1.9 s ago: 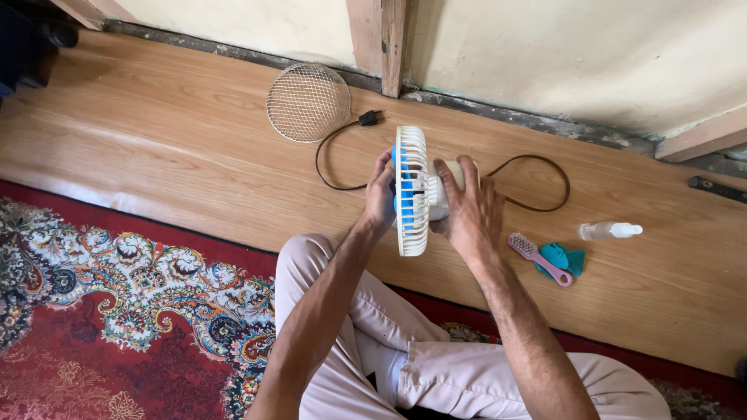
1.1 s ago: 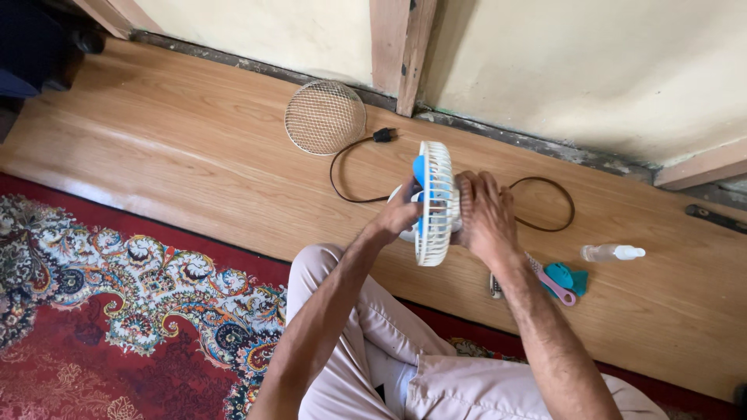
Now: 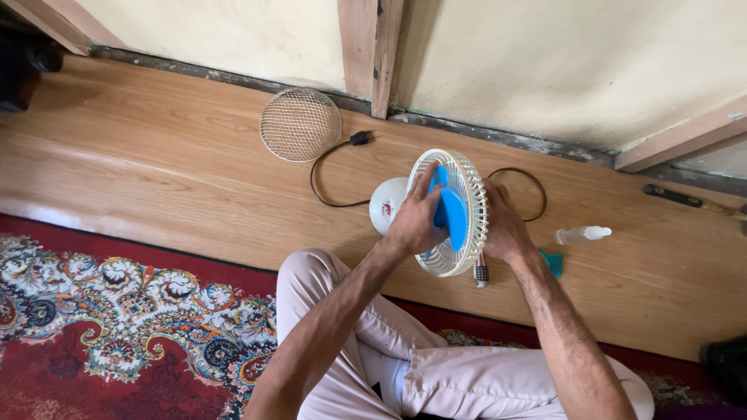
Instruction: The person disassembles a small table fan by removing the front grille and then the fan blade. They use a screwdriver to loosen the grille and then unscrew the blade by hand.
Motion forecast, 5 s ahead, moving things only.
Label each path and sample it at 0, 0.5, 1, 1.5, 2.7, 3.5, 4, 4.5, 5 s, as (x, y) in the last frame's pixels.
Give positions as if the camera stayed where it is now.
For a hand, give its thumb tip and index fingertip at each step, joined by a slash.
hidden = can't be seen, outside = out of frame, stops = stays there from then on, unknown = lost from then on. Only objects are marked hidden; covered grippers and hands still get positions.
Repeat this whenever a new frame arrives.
white table fan with cord: (449, 211) (455, 217) (459, 218) (460, 218) (465, 218) (462, 220) (541, 201) (513, 193) (509, 193)
blue three-bladed fan propeller: (446, 208) (449, 212) (457, 216) (459, 216) (465, 214) (448, 214) (367, 186) (401, 200) (411, 205)
left hand: (443, 231)/(444, 185) (455, 236)/(454, 193) (459, 240)/(465, 199) (447, 233)/(458, 194) (460, 231)/(467, 199) (460, 235)/(456, 209) (383, 197)/(377, 162) (415, 213)/(412, 183) (422, 215)/(407, 162)
right hand: (460, 232)/(461, 192) (458, 241)/(463, 197) (465, 240)/(476, 195) (465, 239)/(477, 195) (474, 236)/(482, 198) (463, 240)/(478, 195) (536, 225)/(561, 196) (519, 221)/(530, 201) (513, 220)/(522, 200)

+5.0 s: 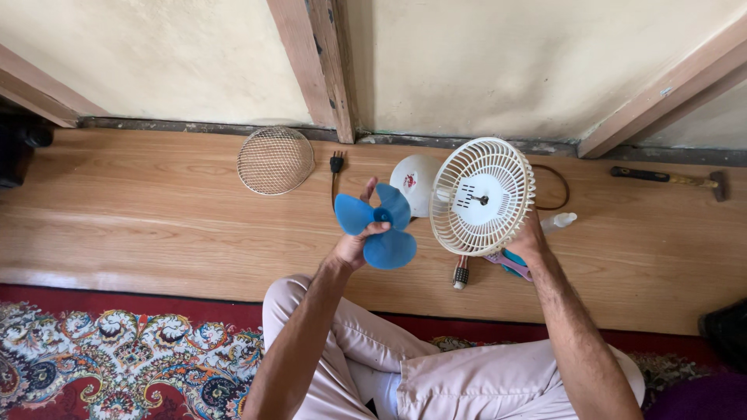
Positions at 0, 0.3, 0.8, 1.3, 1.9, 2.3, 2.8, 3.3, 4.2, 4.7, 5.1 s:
white table fan with cord: (475, 197) (466, 196) (448, 180) (440, 166) (435, 160) (430, 156) (433, 163) (432, 173) (433, 159) (431, 150) (437, 150)
blue three-bladed fan propeller: (381, 220) (384, 232) (375, 242) (377, 234) (378, 225) (369, 224) (359, 211) (335, 203) (351, 194) (366, 187) (361, 186)
left hand: (389, 228)/(373, 181) (389, 241)/(387, 196) (374, 260)/(378, 211) (393, 254)/(383, 198) (384, 229)/(378, 200) (370, 220)/(366, 219) (361, 207)/(353, 208) (331, 201)/(325, 201) (344, 195)/(343, 192) (357, 187)/(356, 185) (353, 186)/(351, 183)
right hand: (483, 222)/(488, 202) (469, 216)/(473, 194) (463, 211)/(456, 160) (457, 198)/(461, 137) (455, 192)/(463, 135) (459, 188)/(462, 138) (454, 194)/(463, 137) (451, 203)/(455, 146) (461, 168)/(459, 138) (426, 177)/(430, 150) (430, 186)/(431, 173)

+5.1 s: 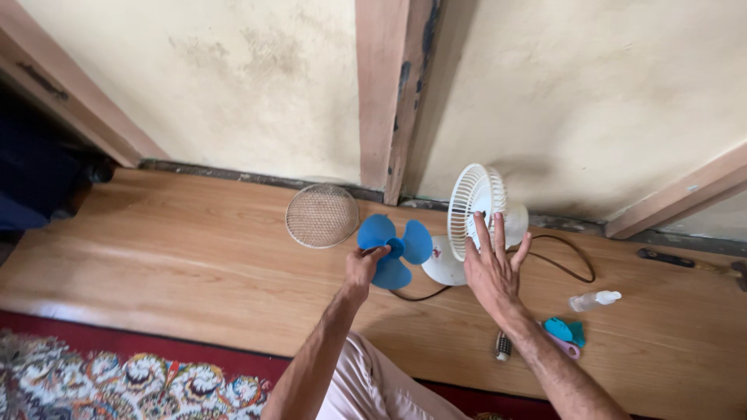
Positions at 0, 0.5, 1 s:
blue three-bladed fan propeller: (394, 249) (362, 260) (344, 274)
left hand: (387, 248)/(384, 244) (354, 261)/(351, 258) (339, 273)/(333, 265)
right hand: (469, 259)/(470, 245) (456, 256)/(451, 241) (402, 268)/(402, 251)

